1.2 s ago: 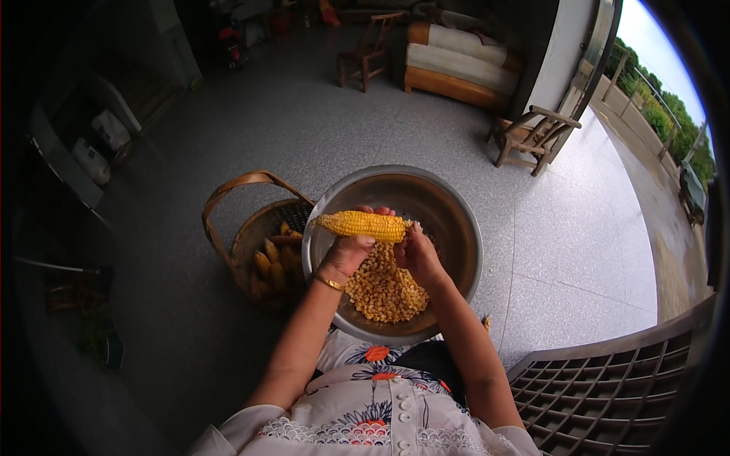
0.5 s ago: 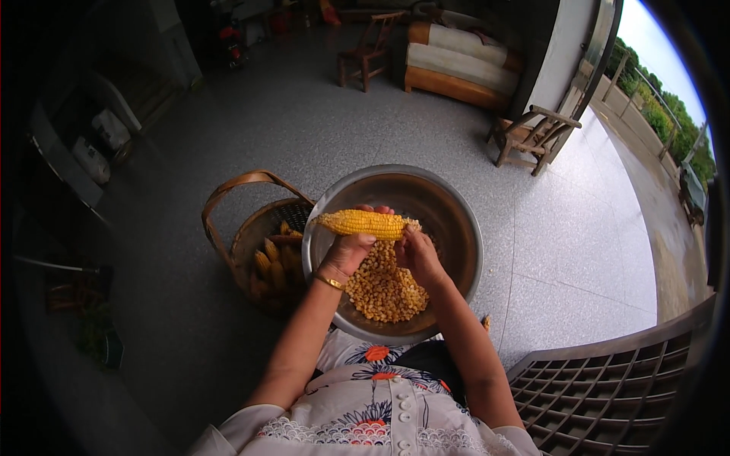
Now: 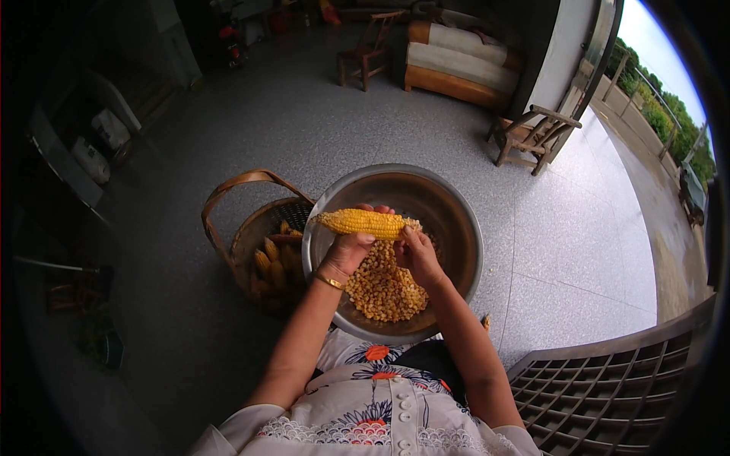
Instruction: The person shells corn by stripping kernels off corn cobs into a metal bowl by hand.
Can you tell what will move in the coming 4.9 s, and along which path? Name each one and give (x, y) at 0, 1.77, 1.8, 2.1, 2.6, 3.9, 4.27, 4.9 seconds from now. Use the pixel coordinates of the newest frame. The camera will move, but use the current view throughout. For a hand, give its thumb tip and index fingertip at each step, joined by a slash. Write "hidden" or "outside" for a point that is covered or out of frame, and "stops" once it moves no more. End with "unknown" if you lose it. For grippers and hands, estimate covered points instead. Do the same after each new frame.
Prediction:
left hand: (371, 238)/(373, 207) (352, 214)/(353, 207) (352, 212)/(353, 207) (358, 216)/(359, 211) (357, 218)/(355, 209) (360, 221)/(357, 207) (358, 217)/(354, 206) (355, 222)/(352, 209)
right hand: (409, 227)/(403, 243) (388, 243)/(378, 240) (389, 242)/(378, 239) (389, 239)/(378, 245) (388, 241)/(376, 240) (397, 234)/(382, 235) (384, 244)/(378, 237) (390, 247)/(379, 231)

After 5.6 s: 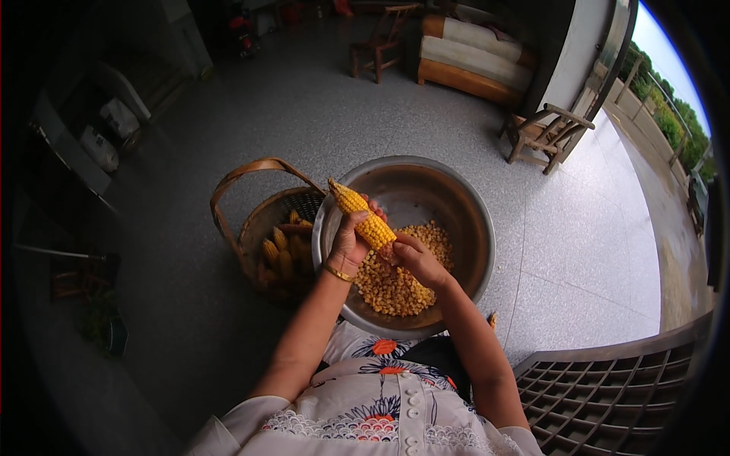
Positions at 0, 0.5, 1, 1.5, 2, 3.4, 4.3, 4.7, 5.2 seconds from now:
partly shelled yellow corn cob: (364, 218) (369, 216) (367, 217) (392, 213) (364, 221) (363, 224) stops
left hand: (365, 215)/(364, 200) (365, 203)/(366, 195) (369, 211)/(364, 200) (368, 208)/(388, 182) (361, 202)/(367, 202) (373, 208)/(365, 204) (359, 204)/(359, 202) (372, 212)/(367, 208) (363, 207)/(369, 208)
right hand: (396, 240)/(383, 242) (401, 233)/(390, 235) (395, 238)/(391, 232) (426, 226)/(418, 233) (397, 235)/(382, 254) (388, 242)/(386, 263) (386, 248)/(390, 244) (397, 245)/(397, 263) (402, 234)/(396, 244)

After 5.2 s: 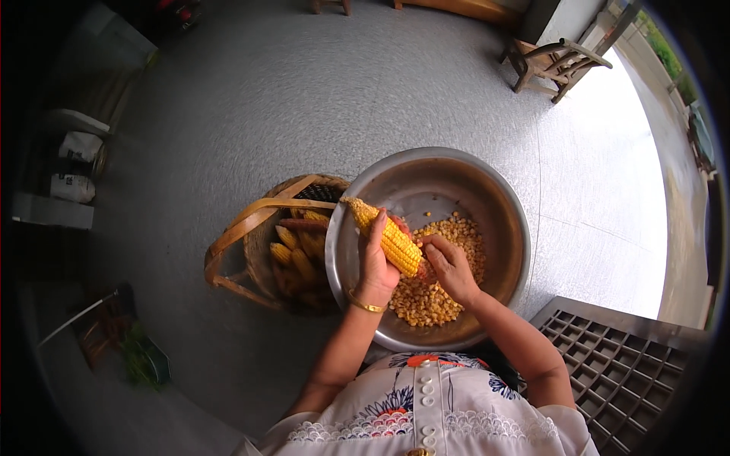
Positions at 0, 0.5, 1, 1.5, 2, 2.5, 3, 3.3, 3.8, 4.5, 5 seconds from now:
left hand: (380, 215)/(387, 210) (393, 216)/(395, 217) (400, 220)/(399, 224) (391, 216)/(387, 219) (389, 214)/(387, 217) (381, 210)/(387, 213) (368, 206)/(389, 213) (377, 208)/(390, 217) (378, 206)/(391, 217) (385, 206)/(397, 216) (378, 206)/(393, 217)
right hand: (432, 242)/(424, 246) (429, 255)/(417, 252) (417, 272)/(414, 259) (432, 296)/(420, 299) (450, 247)/(435, 229) (424, 257)/(415, 251) (417, 266)/(415, 274) (416, 273)/(417, 268) (420, 262)/(422, 266) (418, 265)/(419, 270) (415, 267)/(417, 282)

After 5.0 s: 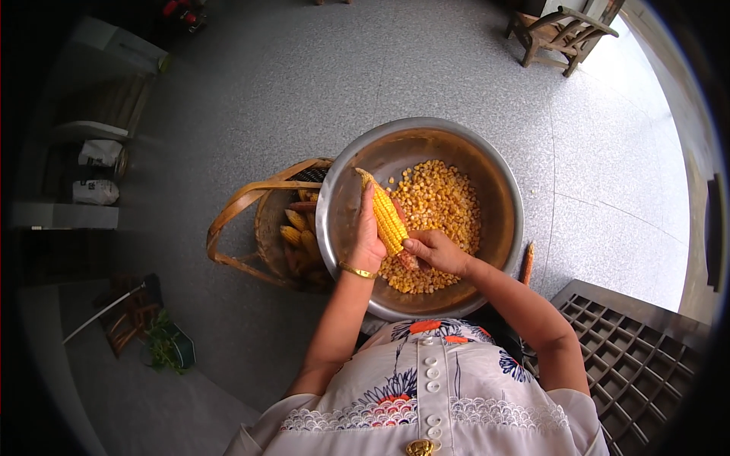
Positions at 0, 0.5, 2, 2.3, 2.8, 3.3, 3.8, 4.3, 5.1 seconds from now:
left hand: (366, 183)/(385, 193) (366, 183)/(388, 190) (372, 184)/(394, 190) (368, 184)/(390, 189) (365, 184)/(386, 190) (366, 184)/(383, 190) (360, 182)/(374, 184) stops
right hand: (405, 242)/(411, 257) (415, 230)/(414, 243) (407, 244)/(409, 260) (409, 243)/(409, 258) (421, 235)/(424, 229) (415, 242)/(415, 234) (420, 240)/(423, 243) (413, 246)/(413, 236) (407, 242)/(416, 236)

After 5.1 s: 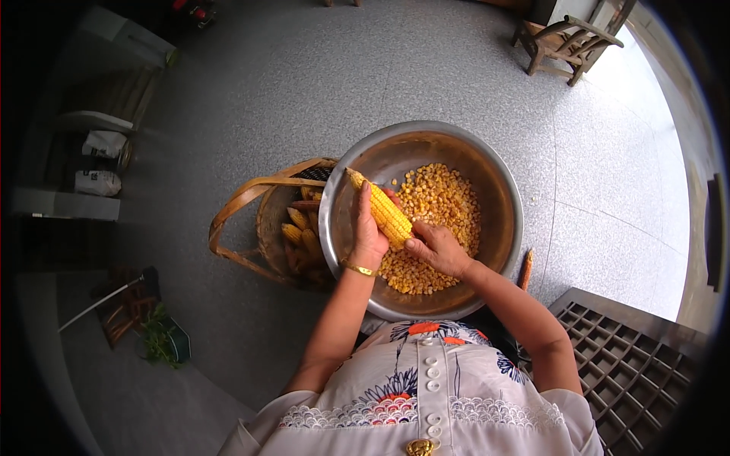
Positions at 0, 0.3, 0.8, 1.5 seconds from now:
right hand: (407, 243)/(416, 238) (415, 229)/(416, 240) stops

